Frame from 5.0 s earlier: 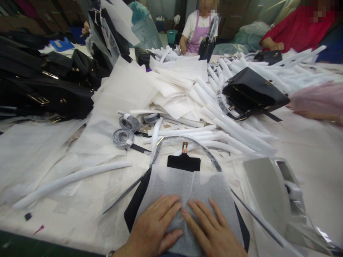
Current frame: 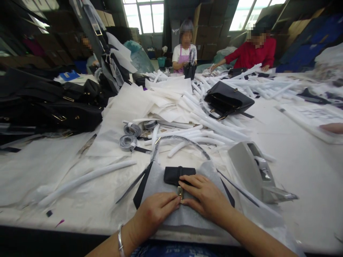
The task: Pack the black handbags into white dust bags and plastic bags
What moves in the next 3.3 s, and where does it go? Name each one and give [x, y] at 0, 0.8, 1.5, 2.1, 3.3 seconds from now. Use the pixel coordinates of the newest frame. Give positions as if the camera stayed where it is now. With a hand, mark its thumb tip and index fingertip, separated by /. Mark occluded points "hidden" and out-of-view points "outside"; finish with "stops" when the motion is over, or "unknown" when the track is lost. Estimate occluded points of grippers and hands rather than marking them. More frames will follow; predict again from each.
left hand: [176, 208]/[182, 200] [178, 198]/[179, 184] [178, 198]/[181, 178] [180, 206]/[187, 201] [176, 215]/[187, 202]
right hand: [184, 201]/[179, 184] [186, 204]/[182, 182] [187, 207]/[182, 187] [183, 202]/[179, 188] [182, 196]/[183, 199]

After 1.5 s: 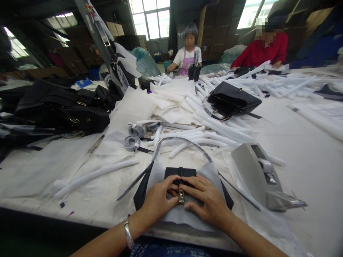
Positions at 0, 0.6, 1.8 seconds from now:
left hand: [177, 198]/[180, 178] [178, 205]/[185, 201] [174, 214]/[185, 202]
right hand: [185, 207]/[180, 187] [182, 202]/[178, 188] [180, 196]/[182, 199]

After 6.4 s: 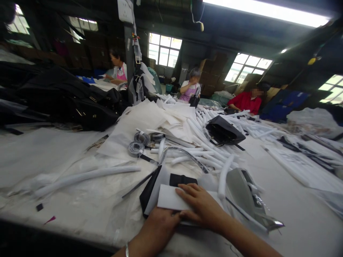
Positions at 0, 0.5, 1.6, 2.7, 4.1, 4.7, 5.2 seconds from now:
black handbag with gold clasp: [181, 191] [181, 191] [181, 191] [180, 201] [184, 198] [180, 198] [181, 196]
thin white wrapping sheet: [160, 184] [160, 184] [160, 184] [184, 197] [188, 190] stops
white rectangular foam pad: [185, 201] [188, 203] [190, 204] [198, 202] [195, 203] [188, 202] [190, 202]
white foam tube: [223, 175] [223, 175] [224, 184] [223, 230] [233, 230] [227, 223] [224, 238]
left hand: [181, 221]/[188, 214] [178, 221]/[181, 220] [186, 227]/[193, 204] [181, 213]/[197, 202] [176, 218]/[193, 204] [169, 210]/[191, 203] [174, 211]/[192, 204]
right hand: [180, 218]/[175, 191] [181, 218]/[175, 195] [235, 173]/[222, 169] [197, 231]/[187, 220] [240, 238]/[235, 225] [237, 216]/[225, 215] [244, 252]/[233, 239]

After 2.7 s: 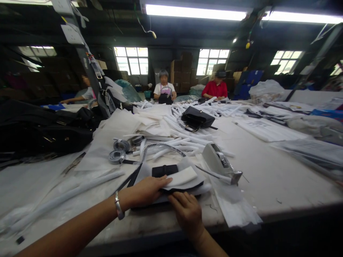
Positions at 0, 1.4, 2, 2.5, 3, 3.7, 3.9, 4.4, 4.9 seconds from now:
thin white wrapping sheet: [161, 179] [153, 169] stops
white rectangular foam pad: [174, 179] [174, 182] [168, 183] [170, 183] [166, 181] [167, 183] [169, 183] [167, 184] [166, 184]
white foam tube: [193, 191] [202, 189] [197, 186] [194, 197] [195, 188] [203, 181] stops
left hand: [160, 193]/[173, 179] [159, 200]/[171, 183] [153, 196]/[170, 183] [157, 195]/[171, 183] [160, 195]/[170, 183] [155, 197]/[171, 183] [152, 195]/[171, 183] [164, 195]/[175, 184] [160, 192]/[180, 182]
right hand: [174, 201]/[166, 197] [212, 195]/[209, 187] [207, 179]/[201, 183] [216, 203]/[208, 198] [209, 179]/[209, 192] outside/[231, 241] [212, 221]/[204, 208] [192, 192]/[181, 184] [237, 191]/[225, 182]

